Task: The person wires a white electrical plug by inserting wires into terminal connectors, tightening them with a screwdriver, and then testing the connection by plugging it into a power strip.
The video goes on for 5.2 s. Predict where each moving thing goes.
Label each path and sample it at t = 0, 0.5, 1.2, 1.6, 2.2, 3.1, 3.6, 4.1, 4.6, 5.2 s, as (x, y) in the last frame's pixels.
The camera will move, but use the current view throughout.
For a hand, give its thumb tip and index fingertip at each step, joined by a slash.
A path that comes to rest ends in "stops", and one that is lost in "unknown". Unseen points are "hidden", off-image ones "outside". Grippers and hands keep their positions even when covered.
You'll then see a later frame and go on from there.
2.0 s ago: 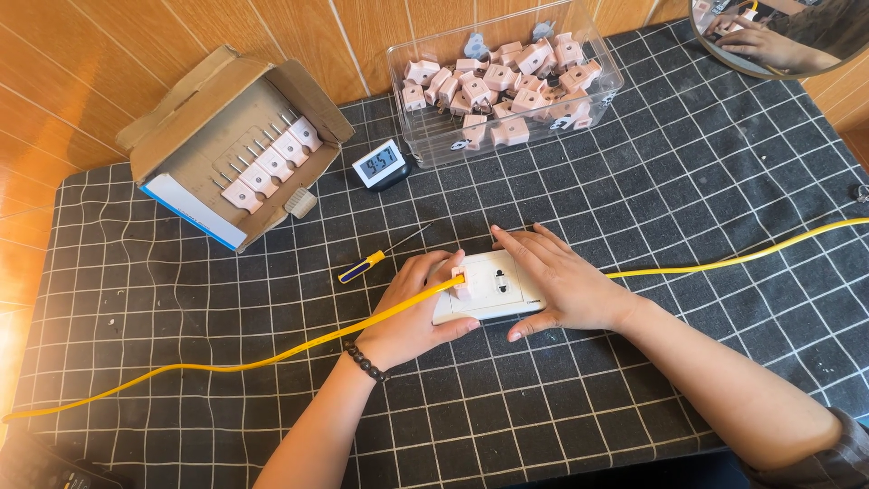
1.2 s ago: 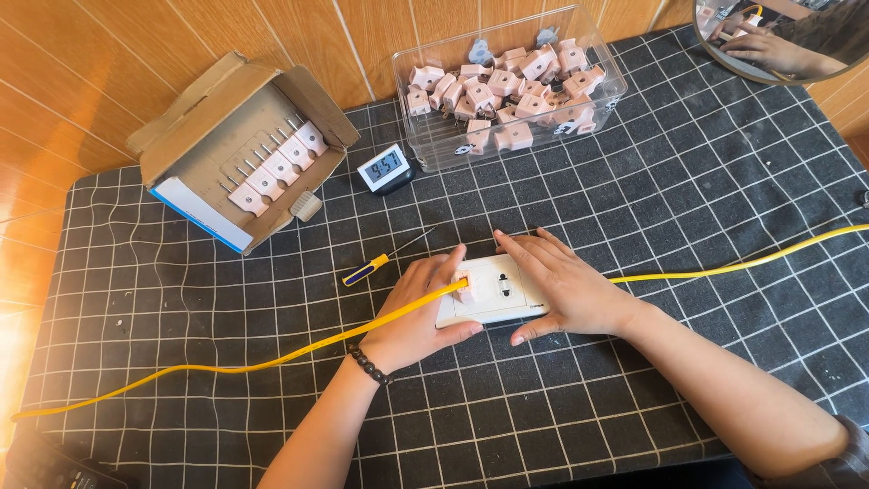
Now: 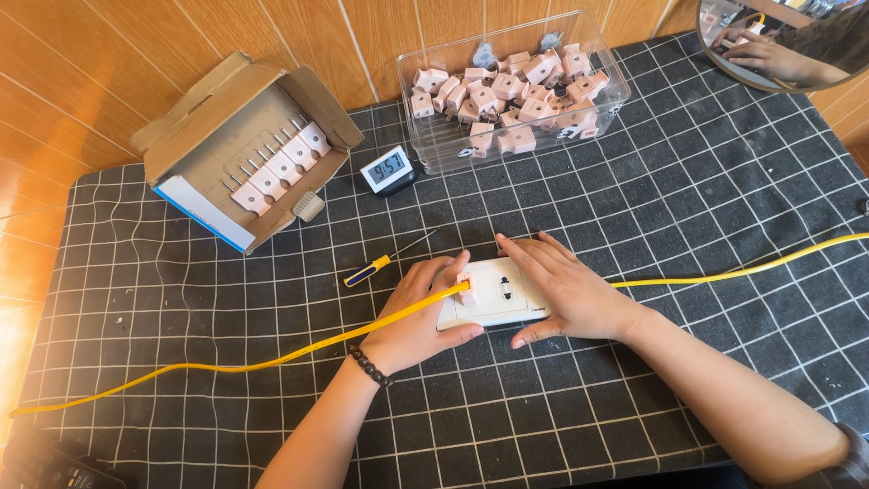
pale pink plug with yellow cord: (466, 289) (466, 289) (466, 289) (466, 289) (466, 289) (466, 289) (466, 289) (448, 280) (491, 301) (488, 285)
white two-socket power strip: (494, 292) (494, 292) (496, 291) (496, 291) (495, 292) (495, 290) (494, 292) (488, 294) (470, 311) (482, 299)
left hand: (477, 331)/(468, 253) (476, 331)/(468, 250) (476, 331)/(470, 257) (477, 331)/(470, 254) (477, 331)/(468, 251) (476, 332)/(469, 252) (477, 329)/(464, 246) (446, 286)/(450, 271) (500, 314)/(494, 290) (469, 339)/(463, 248)
right hand: (509, 355)/(497, 236) (510, 354)/(498, 237) (510, 353)/(499, 237) (512, 354)/(500, 239) (510, 354)/(498, 239) (509, 352)/(499, 238) (508, 352)/(498, 236) (504, 349)/(495, 237) (495, 375)/(480, 255) (500, 358)/(495, 238)

